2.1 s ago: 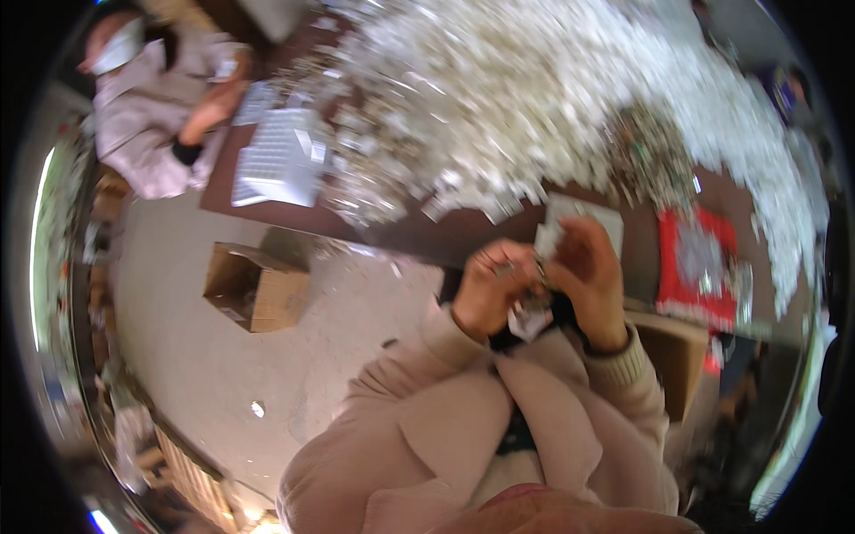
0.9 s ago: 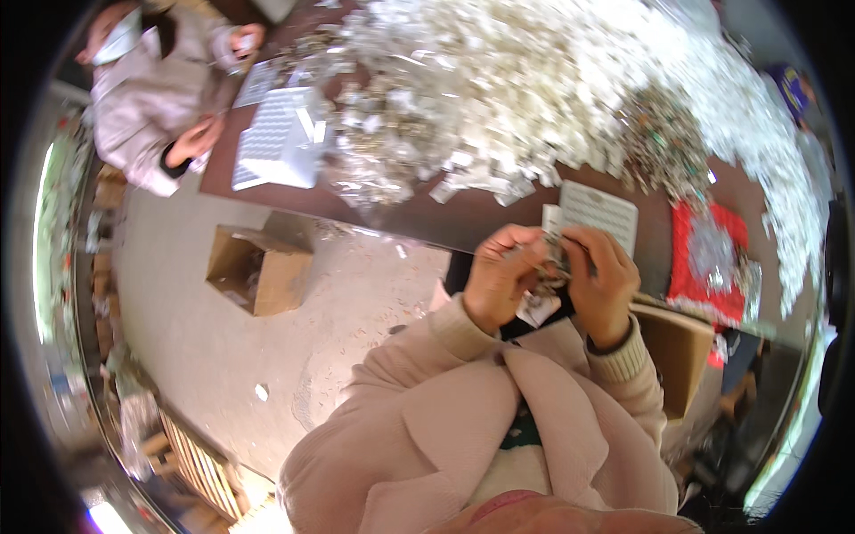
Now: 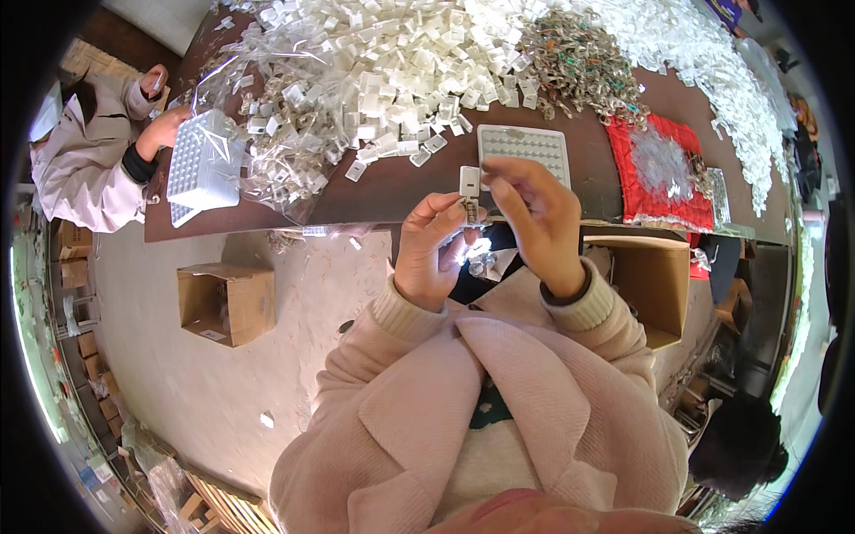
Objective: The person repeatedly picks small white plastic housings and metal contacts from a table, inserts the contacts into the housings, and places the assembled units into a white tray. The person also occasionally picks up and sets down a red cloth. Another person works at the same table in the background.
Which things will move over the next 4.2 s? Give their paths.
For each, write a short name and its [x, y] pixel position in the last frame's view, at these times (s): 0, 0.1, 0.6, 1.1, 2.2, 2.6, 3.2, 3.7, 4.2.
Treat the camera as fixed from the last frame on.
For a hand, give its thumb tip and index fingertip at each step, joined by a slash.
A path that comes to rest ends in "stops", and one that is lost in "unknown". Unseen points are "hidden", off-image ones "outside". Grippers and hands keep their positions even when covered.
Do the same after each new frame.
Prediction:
white plastic battery case with LED wire: [470, 192] [475, 196] [462, 210] [454, 211] [501, 221] [514, 216] [512, 213] [535, 211] [530, 216]
left hand: [456, 206]/[460, 197] [460, 208]/[464, 201] [445, 204]/[459, 191] [435, 194]/[453, 195] [486, 214]/[494, 207] [506, 208]/[512, 206] [506, 210]/[512, 204] [521, 209]/[523, 197] [516, 213]/[519, 202]
right hand: [489, 193]/[481, 175] [483, 186]/[476, 174] [477, 225]/[471, 211] [480, 240]/[474, 211] [631, 188]/[631, 182] [644, 179]/[641, 167] [664, 173]/[664, 159] [558, 218]/[556, 193] [552, 219]/[556, 197]

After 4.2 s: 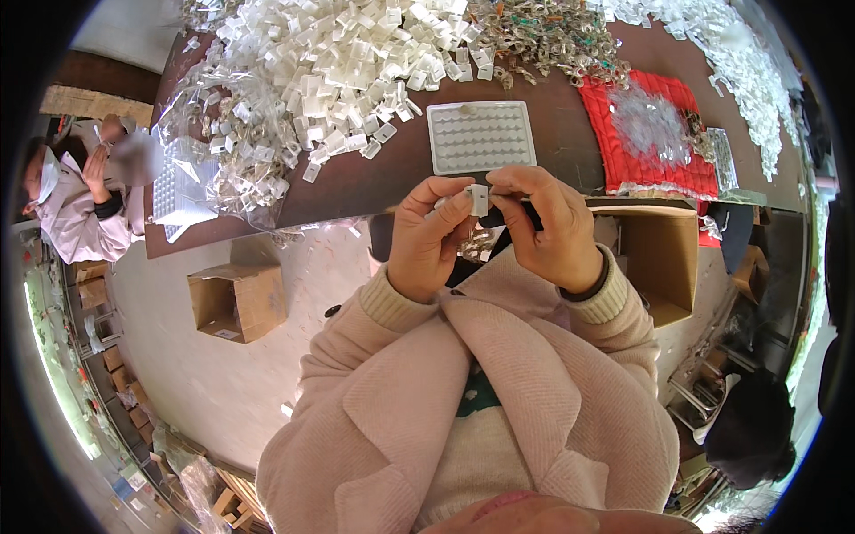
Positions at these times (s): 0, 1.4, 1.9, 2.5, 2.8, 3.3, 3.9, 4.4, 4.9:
white plastic battery case with LED wire: [477, 200] [302, 138] hidden hidden hidden hidden hidden hidden hidden
white hinged plastic battery case: hidden hidden hidden [415, 150] [423, 173] [425, 180] [450, 124] [391, 128] [377, 137]
coiled LED wire bundle: hidden hidden hidden hidden hidden hidden [528, 97] [461, 97] [452, 149]
coiled LED wire bundle: hidden hidden hidden hidden hidden [507, 80] [497, 88] [414, 114] [406, 142]
left hand: [463, 198]/[468, 185] [280, 148]/[276, 133] [329, 158]/[328, 146] [351, 161]/[342, 144] [414, 190]/[416, 164] [427, 199]/[425, 187] [455, 143]/[457, 130] [407, 151]/[398, 133] [390, 159]/[378, 142]
right hand: [503, 201]/[497, 177] [463, 212]/[460, 203] [445, 196]/[444, 187] [418, 147]/[415, 135] [435, 166]/[423, 150] [534, 76]/[540, 68] [539, 106]/[535, 98] [464, 117]/[459, 108] [459, 159]/[454, 148]

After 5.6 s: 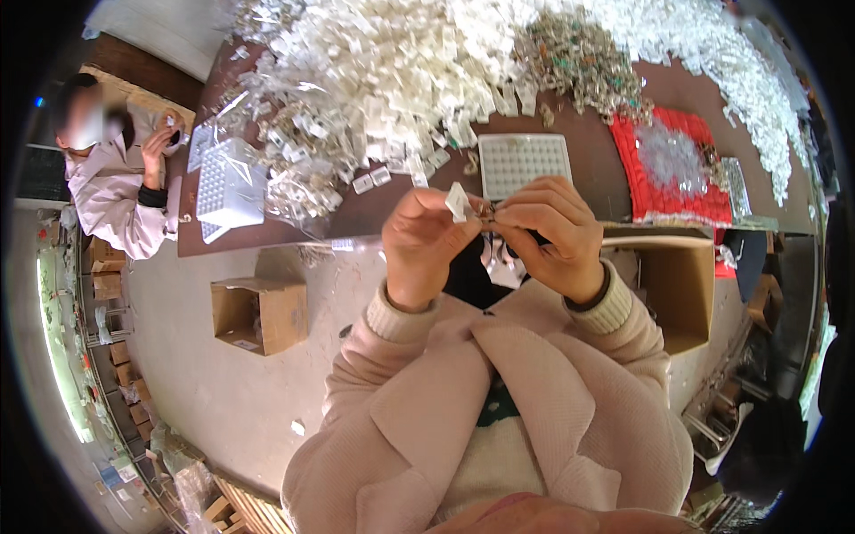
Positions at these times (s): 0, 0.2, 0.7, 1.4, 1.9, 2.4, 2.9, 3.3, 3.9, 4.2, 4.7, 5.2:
white hinged plastic battery case: [460, 204] [459, 213] [459, 202] [456, 201] [451, 192] [452, 193] [457, 177] [460, 180] [443, 182] [449, 191] [445, 194] [439, 186]
coiled LED wire bundle: [490, 216] [492, 220] [492, 214] [499, 219] [504, 222] [506, 226] [503, 224] [501, 223] [497, 220] [506, 224] [505, 217] [470, 227]
left hand: [471, 227]/[456, 208] [473, 232]/[455, 214] [472, 229]/[459, 205] [467, 228]/[449, 209] [453, 216]/[439, 206] [454, 216]/[440, 207] [455, 207]/[449, 187] [457, 206]/[453, 185] [451, 210]/[436, 198] [453, 214]/[436, 204] [451, 216]/[433, 205] [445, 208]/[433, 195]
right hand: [503, 224]/[505, 210] [504, 225]/[504, 207] [507, 221]/[502, 204] [492, 233]/[480, 213] [485, 228]/[488, 202] [479, 224]/[483, 204] [486, 218]/[476, 196] [488, 220]/[476, 199] [476, 222]/[469, 199] [474, 224]/[475, 194] [477, 215]/[482, 187] [514, 199]/[507, 177]

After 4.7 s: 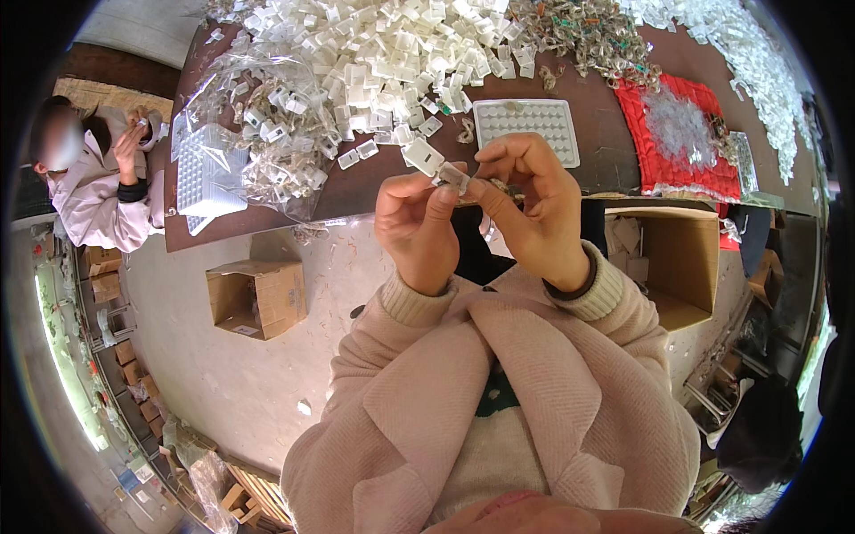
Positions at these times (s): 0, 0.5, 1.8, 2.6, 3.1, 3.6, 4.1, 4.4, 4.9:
white hinged plastic battery case: [438, 167] [432, 158] [478, 160] [446, 162] [482, 163] [500, 175] [507, 173] [507, 173] [490, 169]
coiled LED wire bundle: [506, 191] [467, 201] [484, 225] [459, 222] [488, 227] [499, 239] [509, 234] [517, 236] [496, 235]
empty white button-cell tray: [525, 132] [525, 132] [525, 132] [527, 129] [648, 262] hidden hidden hidden hidden
left hand: [446, 192]/[425, 180] [439, 182]/[425, 167] [459, 181]/[461, 168] [434, 180]/[434, 170] [460, 176]/[472, 171] [477, 184]/[488, 180] [488, 188]/[495, 175] [490, 192]/[496, 181] [473, 186]/[479, 178]
right hand: [476, 190]/[480, 158] [516, 169]/[507, 146] [498, 182]/[481, 163] [550, 161]/[553, 150] [663, 283]/[665, 278] [581, 164]/[580, 150] [567, 167]/[568, 155] [525, 187]/[527, 168] [502, 211]/[499, 188]

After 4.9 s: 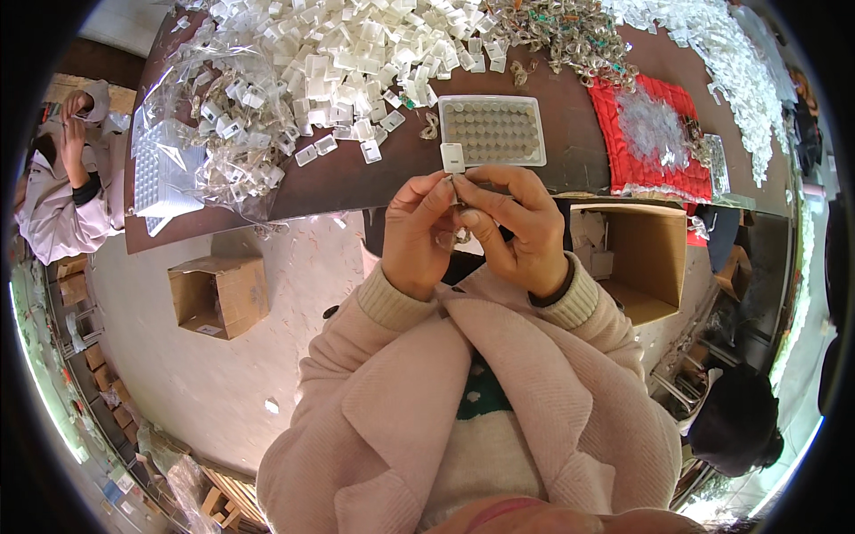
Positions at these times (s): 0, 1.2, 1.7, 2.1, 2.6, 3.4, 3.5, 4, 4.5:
white hinged plastic battery case: [454, 168] [460, 195] [452, 193] [468, 190] [494, 195] stops
coiled LED wire bundle: [460, 236] [459, 243] [463, 244] [472, 236] [493, 239] stops
left hand: [435, 185]/[442, 176] [429, 187]/[452, 173] [433, 192]/[462, 174] [439, 185]/[467, 177] [476, 183]/[490, 184] [472, 186]/[489, 184] stops
right hand: [466, 212]/[464, 188] [474, 214]/[471, 196] [468, 212]/[465, 200] [487, 219]/[488, 191] [618, 165]/[630, 147] [621, 167]/[625, 160] [623, 169]/[627, 160] [629, 157]/[630, 149] [622, 159]/[621, 144]

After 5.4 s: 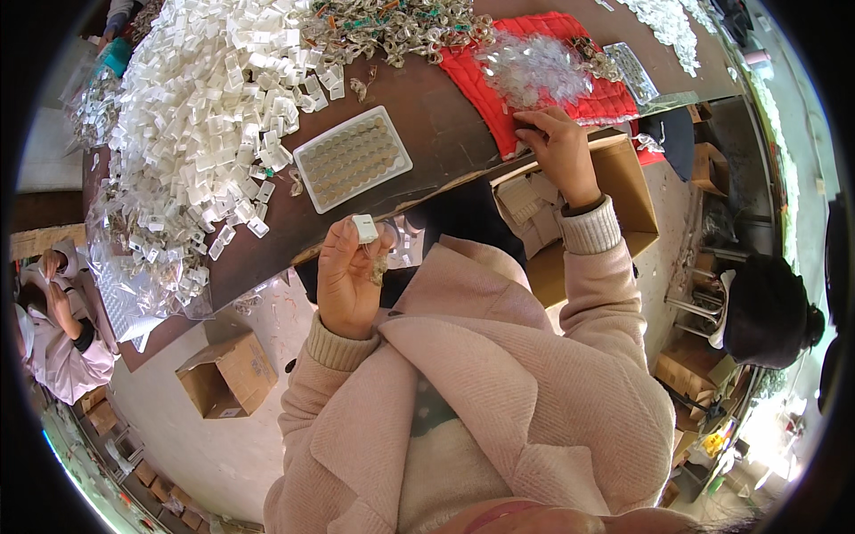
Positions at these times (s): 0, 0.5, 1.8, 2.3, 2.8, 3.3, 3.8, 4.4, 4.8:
white hinged plastic battery case: [363, 228] [363, 230] [346, 237] [341, 242] [341, 245] [346, 250] [341, 247] [272, 246] [264, 250]
coiled LED wire bundle: [378, 268] [377, 270] [365, 275] [363, 281] [362, 281] [355, 283] [348, 283] [294, 275] [283, 277]
clear plastic pull tab: hidden [538, 102] [360, 223] [350, 210] [347, 231] [347, 234] [347, 236] hidden hidden
small green component: [267, 172] [267, 172] [267, 172] [267, 172] [267, 172] [267, 172] [267, 172] [267, 172] [257, 200]
left hand: [341, 228]/[357, 224] [344, 229]/[358, 226] [321, 243]/[330, 227] [321, 250]/[328, 233] [324, 250]/[330, 231] [339, 250]/[337, 235] [334, 251]/[326, 236] [261, 253]/[264, 235] [254, 248]/[258, 230]
right hand: [526, 130]/[521, 115] [541, 102]/[537, 96] [376, 222]/[368, 210] [369, 211]/[364, 201] [371, 220]/[345, 220] [374, 252]/[332, 235] [361, 234]/[352, 231] [282, 175]/[281, 156] [265, 203]/[262, 193]

